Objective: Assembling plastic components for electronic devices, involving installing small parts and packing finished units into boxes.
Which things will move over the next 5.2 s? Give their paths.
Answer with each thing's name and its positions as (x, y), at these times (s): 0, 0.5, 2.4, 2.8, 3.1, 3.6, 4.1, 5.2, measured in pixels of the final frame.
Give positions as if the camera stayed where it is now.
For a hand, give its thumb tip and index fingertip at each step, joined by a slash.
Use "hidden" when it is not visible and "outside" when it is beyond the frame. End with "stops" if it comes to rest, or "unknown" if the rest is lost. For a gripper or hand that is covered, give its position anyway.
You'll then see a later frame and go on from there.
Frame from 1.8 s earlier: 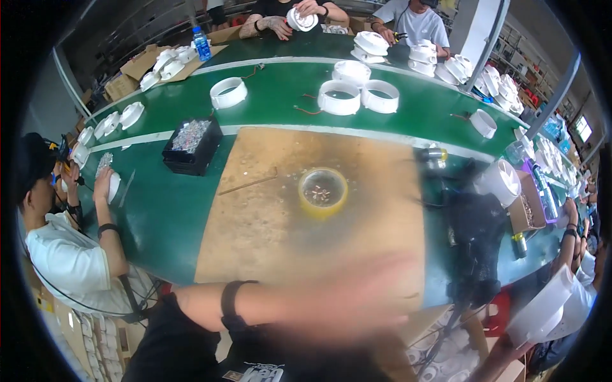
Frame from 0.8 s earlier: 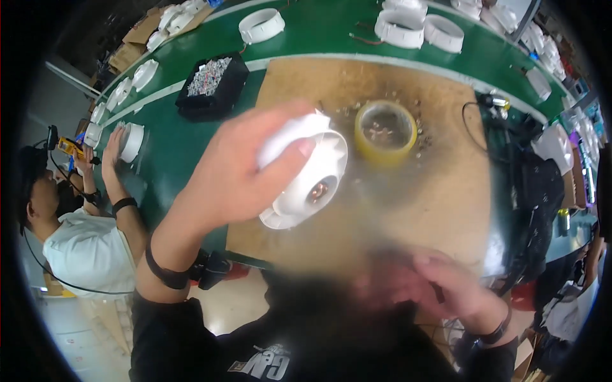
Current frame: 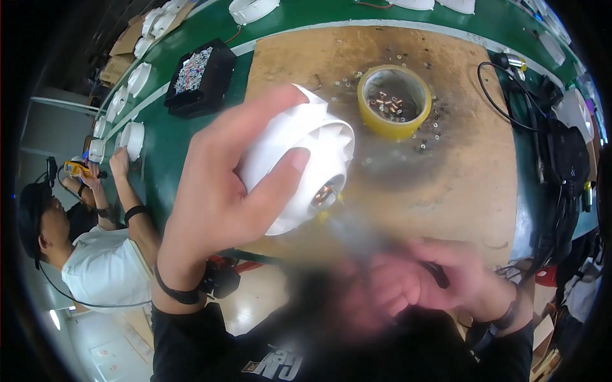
white plastic fan housing with motor: (298, 160) (315, 163) (291, 151) (304, 165) (302, 169) (313, 170) (309, 169) (325, 171)
black-handled pliers with yellow tips: (368, 246) (366, 245) (372, 281) (390, 241) (389, 242) (393, 238) (392, 218) (383, 260)
left hand: (290, 157)/(295, 104) (306, 180)/(315, 118) (285, 128)/(305, 90) (301, 133)/(305, 98) (305, 143)/(306, 104) (308, 156)/(317, 108) (307, 147)/(314, 103) (319, 189)/(336, 130)
right hand: (412, 236)/(346, 270) (422, 285)/(359, 295) (445, 305)/(336, 264) (403, 295)/(400, 244) (402, 284)/(405, 265) (407, 286)/(389, 245) (417, 279)/(400, 248) (383, 316)/(388, 287)

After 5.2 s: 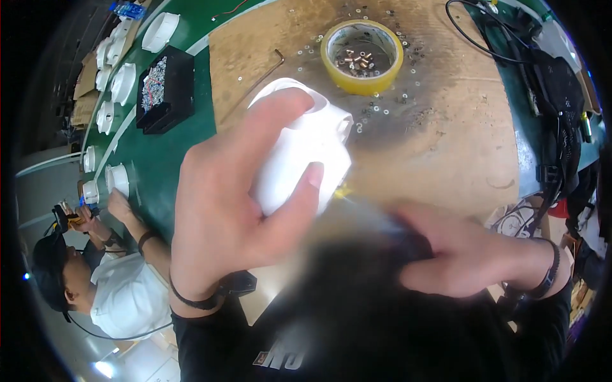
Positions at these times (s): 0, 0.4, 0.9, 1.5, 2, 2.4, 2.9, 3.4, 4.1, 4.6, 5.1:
white plastic fan housing with motor: (301, 153) (294, 151) (307, 147) (314, 161) (315, 169) (314, 163) (313, 162) (291, 149) (299, 157) (295, 162) (301, 160)
black-handled pliers with yellow tips: (387, 224) (373, 227) (368, 228) (356, 230) (352, 245) (359, 244) (365, 243) (378, 241) (383, 240) (370, 242) (355, 233)
left hand: (300, 173)/(302, 107) (293, 180)/(291, 109) (306, 178)/(311, 111) (315, 200)/(314, 132) (308, 215)/(314, 141) (311, 211)/(314, 133) (313, 199)/(318, 124) (278, 158)/(277, 89) (282, 144)/(287, 84) (288, 166)/(283, 97) (293, 202)/(297, 125)
right hand: (398, 283)/(398, 250) (390, 310)/(389, 250) (395, 277)/(394, 242) (410, 271)/(401, 250) (363, 289)/(356, 272) (366, 291)/(359, 271) (370, 292)/(364, 265) (390, 297)/(390, 269) (466, 260)/(389, 291) (447, 254)/(385, 290) (404, 244)/(370, 274)

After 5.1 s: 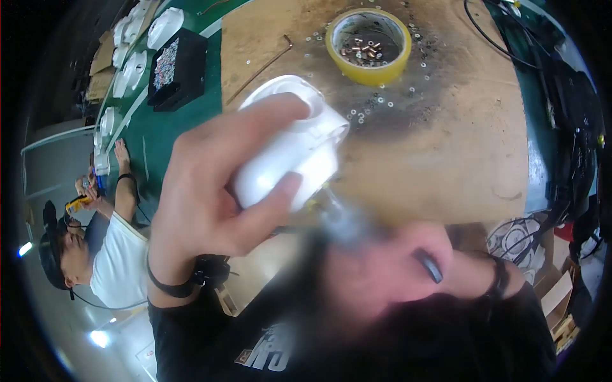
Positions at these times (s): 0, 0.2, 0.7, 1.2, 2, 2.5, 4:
white plastic fan housing with motor: (292, 145) (298, 131) (333, 124) (298, 121) (310, 131) (336, 186) (305, 124)
black-handled pliers with yellow tips: (344, 224) (338, 221) (334, 232) (330, 235) (355, 205) (377, 217) (463, 213)
left hand: (280, 186)/(291, 109) (279, 173)/(284, 98) (281, 160)/(289, 84) (257, 60)/(298, 89) (282, 58)/(297, 83) (282, 123)/(301, 143) (231, 27)/(293, 46)
right hand: (392, 242)/(355, 268) (407, 245)/(334, 260) (373, 286)/(333, 280) (363, 284)/(333, 284) (374, 247)/(375, 258) (388, 258)/(402, 265) (462, 280)/(465, 204)

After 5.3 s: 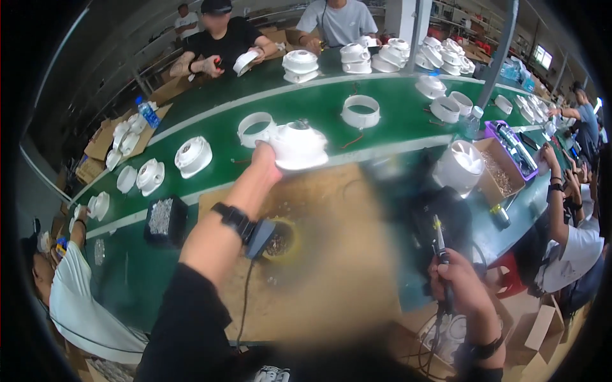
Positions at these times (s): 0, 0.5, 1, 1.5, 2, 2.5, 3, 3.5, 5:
white plastic fan housing with motor: (298, 148) (341, 126) (341, 126) (341, 126) (341, 126) (341, 126) (341, 126) (341, 126) hidden
white plastic fan housing with motor: hidden hidden hidden hidden hidden (508, 297) (316, 298) (257, 313) (223, 289)
black-handled pliers with yellow tips: (442, 253) (469, 290) (466, 343) (464, 321) (460, 300) (542, 317) (348, 298) (304, 286) (262, 335)
left hand: (263, 138)/(285, 135) (313, 127)/(313, 134) (279, 299)/(289, 292) (262, 310)/(264, 299) (274, 310)/(274, 303) (395, 343)/(404, 309) (348, 319)/(298, 268) (247, 332)/(246, 270) (219, 287)/(212, 258)
right hand: (438, 270)/(430, 265) (491, 301)/(462, 288) (459, 347)/(460, 345) (434, 309)/(436, 311) (456, 304)/(460, 306) (533, 313)/(537, 309) (332, 318)/(340, 302) (316, 304)/(296, 290) (279, 337)/(256, 352)

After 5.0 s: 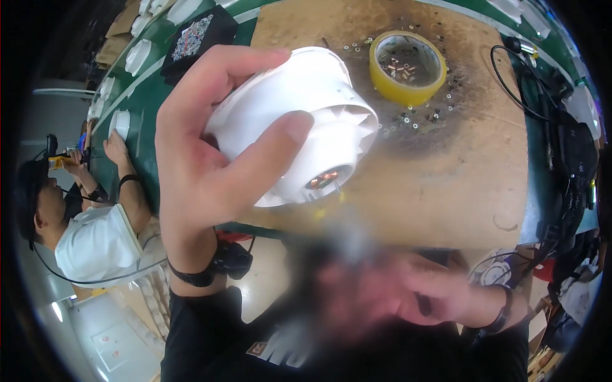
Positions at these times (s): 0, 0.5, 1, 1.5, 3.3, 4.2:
white plastic fan housing with motor: (298, 129) (297, 125) (300, 127) (306, 129) (309, 132) (326, 143)
black-handled pliers with yellow tips: (354, 244) (353, 239) (353, 242) (354, 241) (348, 234) (387, 235)
left hand: (289, 123)/(284, 54) (291, 126)/(280, 56) (298, 134)/(284, 62) (310, 130)/(299, 57) (325, 156)/(323, 59) (331, 143)/(341, 90)
right hand: (397, 257)/(328, 275) (393, 258)/(330, 274) (400, 254)/(335, 278) (393, 255)/(323, 280) (399, 296)/(351, 288) (387, 301)/(402, 279)

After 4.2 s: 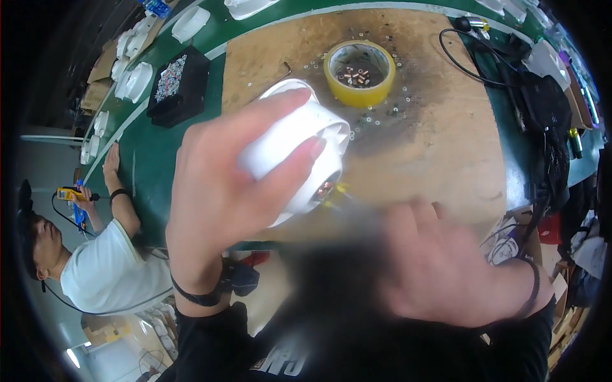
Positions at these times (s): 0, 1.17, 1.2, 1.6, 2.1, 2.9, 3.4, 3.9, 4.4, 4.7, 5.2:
white plastic fan housing with motor: (296, 151) outside outside outside stops
white fan housing with wide flange: hidden hidden hidden hidden (570, 147) (570, 147) (541, 124) (448, 156) (293, 131) (294, 149) (299, 159)
black-handled pliers with yellow tips: (368, 222) outside outside (597, 198) (522, 269) (566, 228) (576, 157) (559, 254) (458, 247) (400, 238) (387, 231)
left hand: (297, 147)/(299, 105) outside outside (280, 9)/(278, 6) (262, 30)/(261, 22) (250, 161)/(245, 146) (338, 177)/(336, 164) (515, 123)/(506, 114) (295, 142)/(271, 79) (291, 161)/(274, 96) (314, 193)/(288, 111)
right hand: (382, 282)/(392, 260) (485, 2)/(476, 7) (508, 13)/(495, 14) (601, 204)/(591, 188) (515, 269)/(517, 267) (559, 209)/(563, 211) (570, 158)/(577, 153) (534, 234)/(560, 220) (480, 283)/(396, 248) (434, 256)/(358, 250) (437, 261)/(371, 249)

